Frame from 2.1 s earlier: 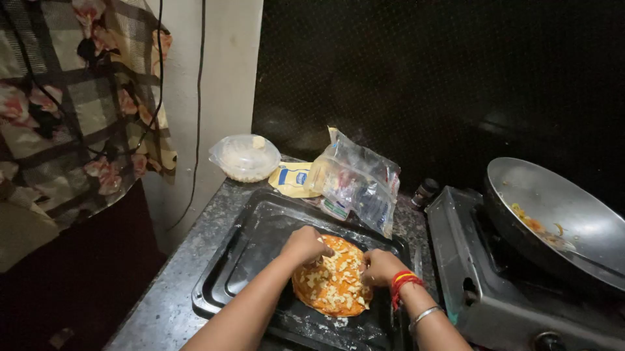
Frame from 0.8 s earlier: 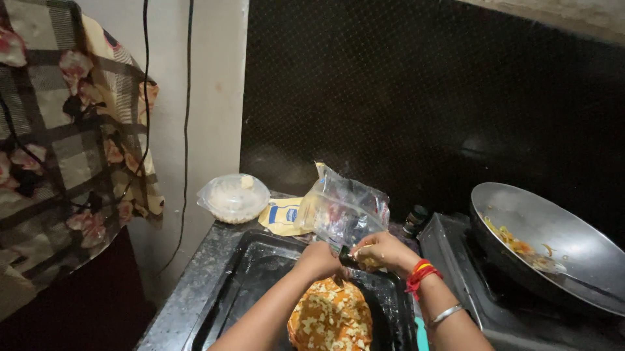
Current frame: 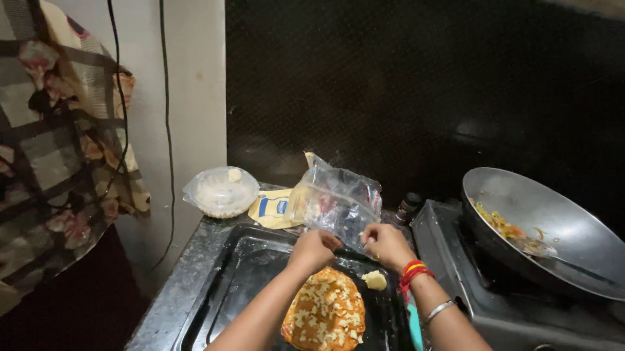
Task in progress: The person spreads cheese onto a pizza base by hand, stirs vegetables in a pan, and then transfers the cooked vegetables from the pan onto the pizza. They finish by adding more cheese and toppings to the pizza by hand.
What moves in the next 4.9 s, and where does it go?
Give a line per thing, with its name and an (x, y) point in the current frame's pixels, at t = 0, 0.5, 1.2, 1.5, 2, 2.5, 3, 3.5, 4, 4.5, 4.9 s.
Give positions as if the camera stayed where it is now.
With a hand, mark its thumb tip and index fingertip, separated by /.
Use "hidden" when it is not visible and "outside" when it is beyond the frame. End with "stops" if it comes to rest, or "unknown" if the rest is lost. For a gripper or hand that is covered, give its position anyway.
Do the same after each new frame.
handful of cooked vegetables: hidden hidden (497, 282) (500, 280) (526, 288) (493, 216) (321, 282) (308, 280) (311, 273) (319, 269) (322, 268)
left hand: (333, 259)/(339, 246) (364, 233)/(353, 212) (482, 221)/(470, 205) (494, 219)/(479, 205) (487, 219)/(471, 204) (417, 209)/(410, 199) (296, 251)/(304, 255) (292, 252)/(308, 254) (293, 256)/(311, 257) (301, 250)/(319, 255) (305, 250)/(321, 256)
right hand: (368, 246)/(367, 243) (398, 238)/(397, 232) (525, 287)/(526, 283) (496, 280)/(512, 277) (523, 296)/(517, 292) (495, 230)/(494, 226) (319, 290)/(319, 292) (310, 288)/(304, 279) (311, 272)/(308, 273) (318, 271)/(315, 268) (321, 268)/(319, 263)

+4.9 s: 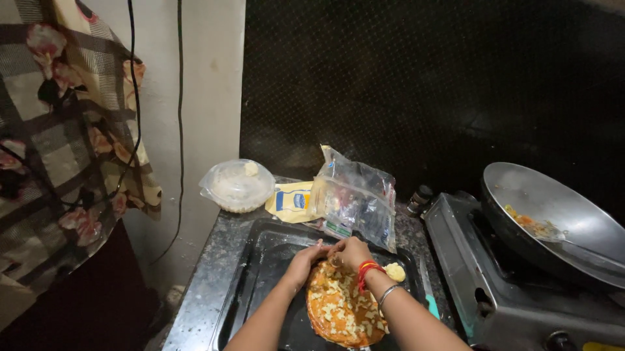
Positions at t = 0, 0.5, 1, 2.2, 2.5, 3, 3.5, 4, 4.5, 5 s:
handful of cooked vegetables: (335, 260) (342, 263) (353, 265) (377, 280) (374, 281) (364, 278) (349, 267) (358, 266) (347, 264) (354, 266)
right hand: (334, 260)/(332, 256) (339, 263)/(339, 258) (356, 263)/(351, 259) (375, 278)/(377, 277) (371, 284)/(376, 278) (363, 277)/(365, 271) (347, 262)/(348, 260) (359, 259)/(356, 255) (355, 264)/(347, 257) (361, 255)/(355, 253)

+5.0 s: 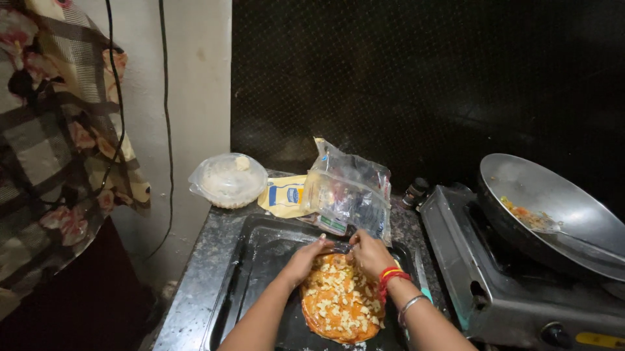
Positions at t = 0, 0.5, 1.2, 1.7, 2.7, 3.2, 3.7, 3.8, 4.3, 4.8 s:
steel spoon: hidden hidden hidden hidden hidden hidden (488, 253) (493, 255) (512, 254) (528, 210)
left hand: (321, 238)/(333, 244) (314, 235)/(330, 243) (316, 237)/(329, 244) (315, 237)/(330, 244) (332, 217)/(346, 224) (415, 200)/(430, 207) (472, 194)/(482, 200) (473, 194)/(482, 198) (468, 193)/(477, 200) (462, 195)/(472, 202)
right hand: (358, 247)/(352, 245) (355, 260)/(357, 258) (338, 262)/(344, 256) (356, 249)/(357, 245) (379, 237)/(372, 235) (525, 226)/(521, 225) (507, 245)/(506, 242) (496, 240)/(491, 235) (508, 254)/(521, 260) (534, 231)/(532, 226)

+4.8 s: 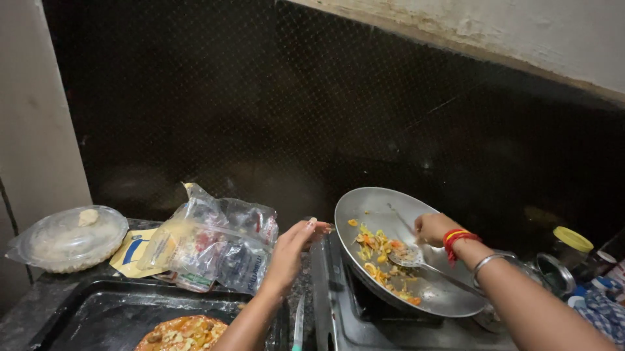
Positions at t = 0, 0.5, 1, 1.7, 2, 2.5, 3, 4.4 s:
handful of cooked vegetables: (381, 273) (374, 271) (408, 290) (291, 241) (223, 319) (243, 328) outside outside
left hand: (309, 221)/(328, 226) (312, 227)/(329, 231) (310, 232)/(328, 235) (237, 228)/(256, 231) (186, 264)/(201, 267) (182, 285)/(196, 287) (183, 287)/(198, 288) (176, 288)/(189, 291)
right hand: (418, 242)/(418, 237) (364, 263)/(362, 260) (405, 292)/(401, 289) (319, 230)/(318, 232) (246, 311)/(247, 308) (265, 322)/(270, 310) (259, 338)/(261, 327) outside

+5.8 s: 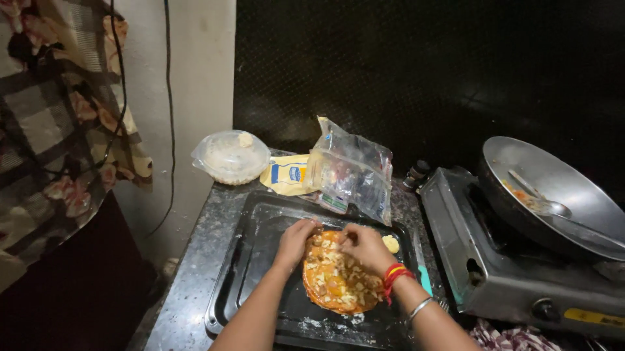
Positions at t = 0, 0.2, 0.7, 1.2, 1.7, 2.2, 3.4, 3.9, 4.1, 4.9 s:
handful of cooked vegetables: (346, 246) (352, 249) (343, 275) (326, 258) (343, 247) (337, 260) (366, 277) (363, 269) (363, 269) hidden
left hand: (311, 223)/(318, 226) (310, 223)/(318, 226) (310, 224)/(318, 227) (309, 223)/(317, 226) (308, 223)/(317, 227) (309, 224)/(320, 228) (301, 219)/(315, 220) (296, 213)/(310, 215) (309, 197)/(322, 197) (507, 178)/(509, 157)
right hand: (343, 247)/(342, 242) (354, 251)/(349, 244) (338, 286)/(340, 274) (326, 259)/(321, 252) (342, 248)/(342, 241) (336, 265)/(334, 255) (367, 284)/(364, 276) (366, 262)/(362, 259) (375, 249)/(371, 242) (532, 253)/(525, 249)

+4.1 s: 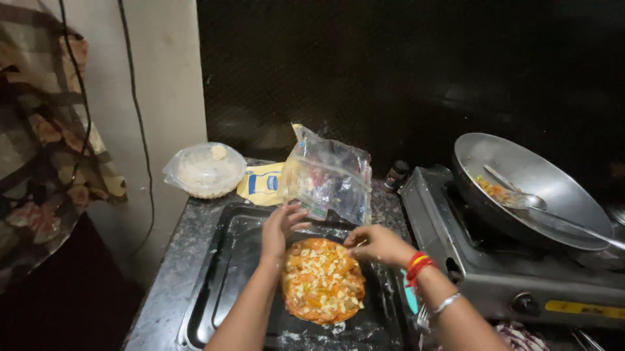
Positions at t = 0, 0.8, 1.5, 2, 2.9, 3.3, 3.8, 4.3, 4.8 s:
long steel slotted skimmer: (564, 220) (562, 213) (601, 195) (601, 194) (544, 201) stops
metal wok: (531, 192) (531, 192) (538, 204) (538, 203) (524, 198) stops
handful of cooked vegetables: hidden (480, 200) (480, 200) (480, 200) (457, 206) (487, 177) (330, 266) (323, 252) (332, 258)
left hand: (282, 205)/(296, 205) (470, 173)/(470, 152) (479, 160)/(473, 150) (479, 161)/(472, 151) (461, 166)/(457, 155) (401, 172)/(398, 160) (287, 235)/(290, 230) (296, 242)/(303, 239) (295, 244)/(303, 240)
right hand: (351, 252)/(347, 246) (506, 242)/(499, 239) (526, 194)/(514, 190) (527, 198)/(515, 194) (443, 215)/(439, 210) (453, 176)/(448, 178) (322, 271)/(320, 268) (324, 252)/(320, 245) (340, 261)/(333, 254)

